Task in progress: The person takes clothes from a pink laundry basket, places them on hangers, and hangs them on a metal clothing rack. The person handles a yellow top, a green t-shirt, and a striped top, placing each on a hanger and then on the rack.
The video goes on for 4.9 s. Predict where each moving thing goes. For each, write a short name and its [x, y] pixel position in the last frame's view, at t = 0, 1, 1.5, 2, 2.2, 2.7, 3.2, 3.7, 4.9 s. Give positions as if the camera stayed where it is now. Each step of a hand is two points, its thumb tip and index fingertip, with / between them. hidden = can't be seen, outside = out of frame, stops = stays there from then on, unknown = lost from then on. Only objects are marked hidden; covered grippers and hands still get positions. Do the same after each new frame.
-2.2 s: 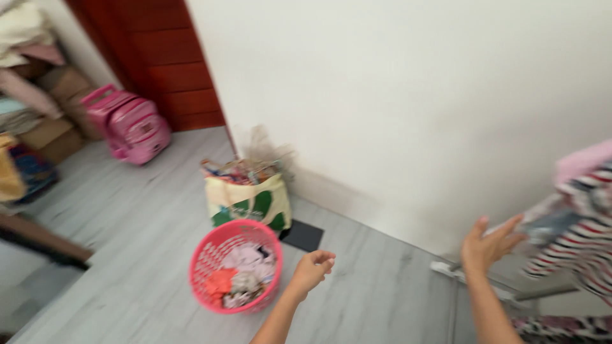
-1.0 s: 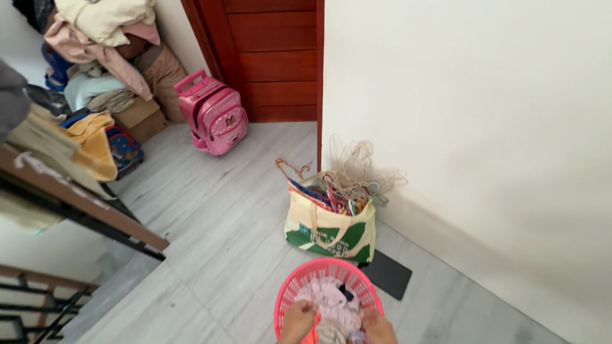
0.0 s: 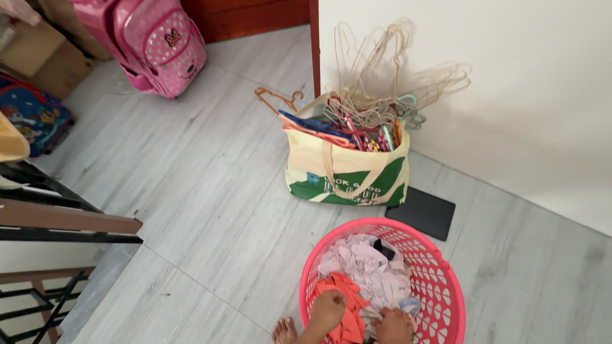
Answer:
olive and white striped sleeveless top: [373, 321] [388, 292] [398, 306] [419, 329] [415, 343] outside outside outside outside
left hand: [343, 300]/[342, 299] [363, 302]/[365, 287] [370, 294]/[371, 301] [364, 293]/[373, 299] [379, 285]/[393, 292] [383, 268]/[391, 240] [368, 289]/[375, 272] [447, 306]/[487, 332] [311, 341]/[328, 302]
right hand: [372, 321]/[380, 309] [402, 296]/[404, 277] [435, 284]/[424, 265] [486, 306]/[474, 282] [471, 310]/[468, 282] [397, 326]/[383, 307] [440, 306]/[429, 283] [392, 320]/[397, 294] [367, 314]/[403, 330]

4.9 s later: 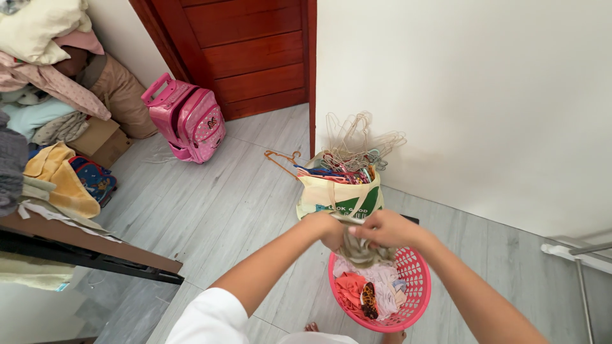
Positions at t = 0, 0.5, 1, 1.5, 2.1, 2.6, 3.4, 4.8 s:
olive and white striped sleeveless top: [361, 246] [350, 218] [342, 208] [305, 197] [303, 135] [306, 135] [318, 139] [303, 108]
pale pink wire hanger: hidden hidden hidden hidden hidden hidden [367, 168] [333, 89]
left hand: [338, 256]/[342, 244] [333, 219]/[331, 204] [320, 212]/[320, 196] [288, 172]/[290, 168] [284, 126]/[289, 123] [300, 132]/[303, 126] [313, 138]/[317, 134] [306, 91]/[307, 85]
right hand: [359, 232]/[375, 239] [371, 243]/[353, 222] [366, 227]/[356, 208] [327, 226]/[335, 213] [318, 162]/[314, 154] [355, 165]/[353, 168] [369, 173]/[369, 174] [349, 69]/[346, 70]

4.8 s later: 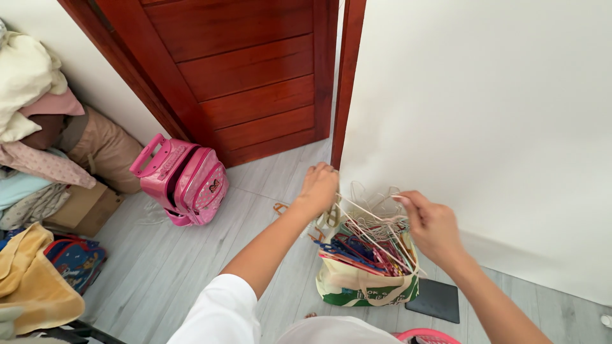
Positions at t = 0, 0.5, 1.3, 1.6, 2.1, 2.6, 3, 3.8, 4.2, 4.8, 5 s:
olive and white striped sleeveless top: [331, 216] [360, 233] [324, 225] [340, 228] [355, 209] [350, 219] [355, 226] [380, 234] [375, 302] outside outside
pale pink wire hanger: [381, 222] [371, 188] [375, 184] [356, 188] [339, 181] [357, 185] [361, 181] [400, 202] [410, 246] outside outside
left hand: [333, 194]/[334, 185] [359, 185]/[363, 187] [355, 180]/[355, 182] [338, 183]/[341, 184] [320, 178]/[320, 179] [336, 178]/[338, 174] [332, 193]/[341, 163] [320, 201]/[332, 193] [334, 239]/[341, 229] outside outside
right hand: [404, 198]/[397, 195] [393, 192]/[408, 183] [339, 244]/[343, 216] [365, 230]/[365, 209] [405, 202]/[400, 191] [405, 184]/[398, 179] [404, 192]/[402, 188] [455, 188]/[444, 190] [452, 265]/[453, 255] outside outside

